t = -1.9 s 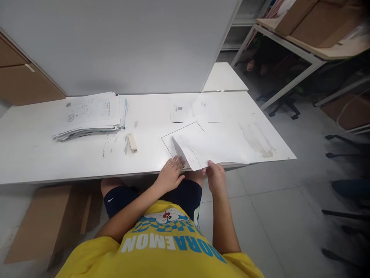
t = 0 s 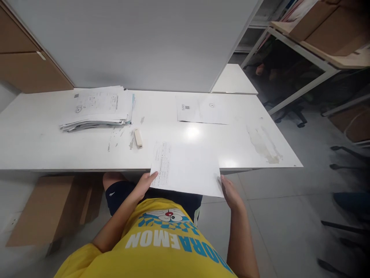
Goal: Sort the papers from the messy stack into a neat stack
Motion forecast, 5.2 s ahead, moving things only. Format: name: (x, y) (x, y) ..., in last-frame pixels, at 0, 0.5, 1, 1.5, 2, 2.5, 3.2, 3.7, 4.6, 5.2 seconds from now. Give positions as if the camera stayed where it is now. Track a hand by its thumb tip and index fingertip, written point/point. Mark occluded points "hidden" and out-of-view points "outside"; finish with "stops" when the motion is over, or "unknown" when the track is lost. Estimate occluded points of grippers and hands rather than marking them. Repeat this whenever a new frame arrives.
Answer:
white sheaf with table printed at one end: (186, 168) (188, 144) (178, 153) (177, 134) (177, 135) (169, 164) (175, 172) (184, 162) (179, 158) (180, 160)
left hand: (160, 172)/(162, 176) (153, 159)/(153, 155) (147, 150)/(148, 150) (149, 147)/(148, 144) (147, 144)/(145, 141) (133, 166)/(123, 153) (138, 182)/(136, 170) (139, 162)/(142, 154) (138, 149)/(139, 139) (139, 151)/(140, 139)
right hand: (218, 174)/(212, 176) (223, 156)/(218, 156) unknown

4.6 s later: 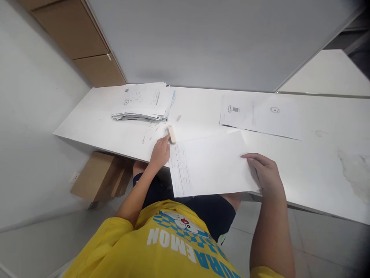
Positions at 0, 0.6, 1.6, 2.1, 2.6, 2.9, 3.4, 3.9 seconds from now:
white sheaf with table printed at one end: (211, 164) (211, 169) (207, 168) (214, 175) (233, 199) (203, 175) (207, 168) (208, 169)
left hand: (168, 145)/(171, 134) (169, 147)/(173, 135) (171, 148)/(173, 136) (169, 151)/(171, 145) (190, 182)/(198, 181) (172, 163)/(168, 154) (173, 156)/(177, 154) (170, 152)/(178, 141)
right hand: (247, 159)/(243, 159) (247, 160)/(244, 160) (252, 162)/(249, 161) (268, 169)/(272, 172) unknown

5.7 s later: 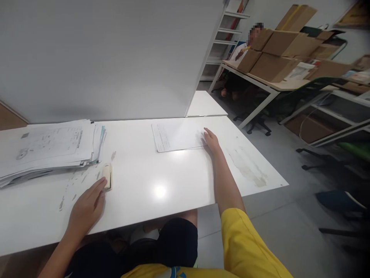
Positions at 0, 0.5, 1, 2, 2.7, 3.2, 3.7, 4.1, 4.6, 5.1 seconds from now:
sheaf with QR code and round stamp: (49, 144) (49, 144) (62, 162) (87, 204) (140, 195) (163, 203) (173, 214) (182, 184) (169, 196) (170, 200)
small cream stapler: (108, 177) (98, 194) stops
left hand: (102, 196)/(106, 181) (97, 196)/(104, 182) (77, 176)/(82, 174) (98, 232)/(110, 226) (83, 213)/(87, 191) (48, 173)/(53, 158) (141, 240)/(132, 215) (125, 196)/(113, 177) (118, 204)/(110, 187) (113, 214)/(107, 194)

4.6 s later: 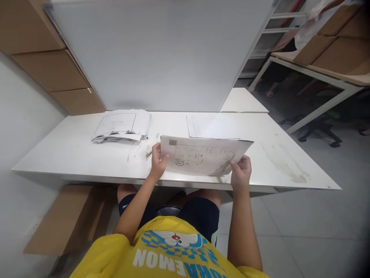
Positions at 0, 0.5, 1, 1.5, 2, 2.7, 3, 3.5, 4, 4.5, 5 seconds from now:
sheaf with QR code and round stamp: (202, 156) (204, 159) (191, 191) (175, 185) (179, 181) (178, 179) (178, 177) (177, 177) (177, 171) (182, 164) (190, 164)
small cream stapler: (149, 151) (149, 151) (149, 151) (149, 151) (156, 147) (155, 151) (156, 150) (157, 150) (157, 148) (159, 146) (159, 145)
left hand: (168, 152)/(162, 143) (166, 156)/(161, 146) (156, 182)/(152, 177) (142, 154)/(145, 152) (157, 144)/(161, 142) (158, 144)/(161, 142) (158, 144)/(160, 142) (158, 144)/(161, 142) (158, 143)/(163, 140) stops
right hand: (232, 159)/(239, 155) (239, 163)/(243, 153) (225, 184)/(221, 180) (200, 179)/(201, 176) (207, 176)/(209, 175) (212, 174)/(213, 172) (213, 173)/(214, 172) (214, 174)/(213, 172) (212, 170)/(212, 168) (211, 169)/(211, 167) (215, 167)/(214, 166)

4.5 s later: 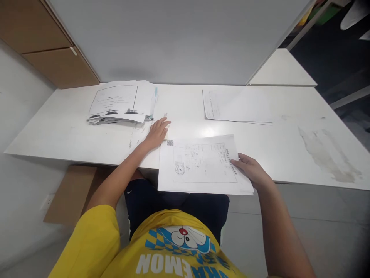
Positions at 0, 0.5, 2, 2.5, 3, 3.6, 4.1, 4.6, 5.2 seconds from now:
sheaf with QR code and round stamp: (202, 164) (214, 165) (238, 87) (227, 117) (227, 117) (227, 117) (227, 117) (214, 100) (213, 95)
document with black rectangular border: (117, 100) (117, 100) (117, 100) (112, 104) (125, 101) (178, 159) (196, 155) (230, 157) (229, 156)
left hand: (166, 128)/(171, 124) (166, 126)/(171, 121) (163, 125)/(164, 119) (139, 120)/(131, 106) (117, 109)/(117, 99) (193, 182)/(202, 178) (175, 179)/(183, 168) (192, 124)/(195, 114) (184, 113)/(189, 111)
right hand: (228, 161)/(227, 158) (234, 159)/(232, 157) (267, 110)/(268, 106) unknown

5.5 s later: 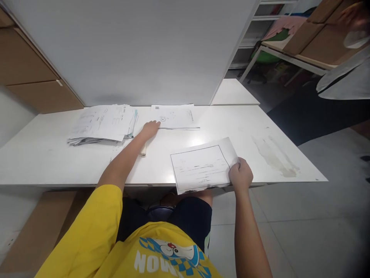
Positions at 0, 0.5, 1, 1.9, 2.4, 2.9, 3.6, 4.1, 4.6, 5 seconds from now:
sheaf with QR code and round stamp: (172, 117) (164, 119) stops
document with black rectangular border: (202, 166) (207, 168) (192, 157) (185, 152) hidden hidden hidden hidden hidden hidden
printed sheet with oval stamps: (111, 122) (111, 122) (111, 123) (155, 141) (189, 148) (184, 156) (180, 158) (177, 157) (177, 154) (189, 142)
small white paper slip: (88, 123) (88, 123) (84, 128) (121, 151) (158, 151) (149, 150) (149, 144) (129, 133) (87, 125) (73, 130)
left hand: (156, 128)/(159, 127) (142, 126)/(149, 123) (115, 139)/(112, 128) (162, 147)/(167, 146) (202, 168)/(202, 166) (159, 160)/(155, 147) (138, 150)/(135, 144) (117, 136)/(120, 130) (97, 125)/(96, 123) (156, 150)/(147, 134)
right hand: (237, 164)/(236, 157) (239, 166)/(237, 160) (223, 156)/(223, 153) (205, 153)/(202, 148) (207, 151)/(206, 146) (205, 155)/(203, 145) (204, 153)/(203, 144) (203, 153)/(201, 144) (204, 152)/(204, 151) (220, 145)/(219, 141)

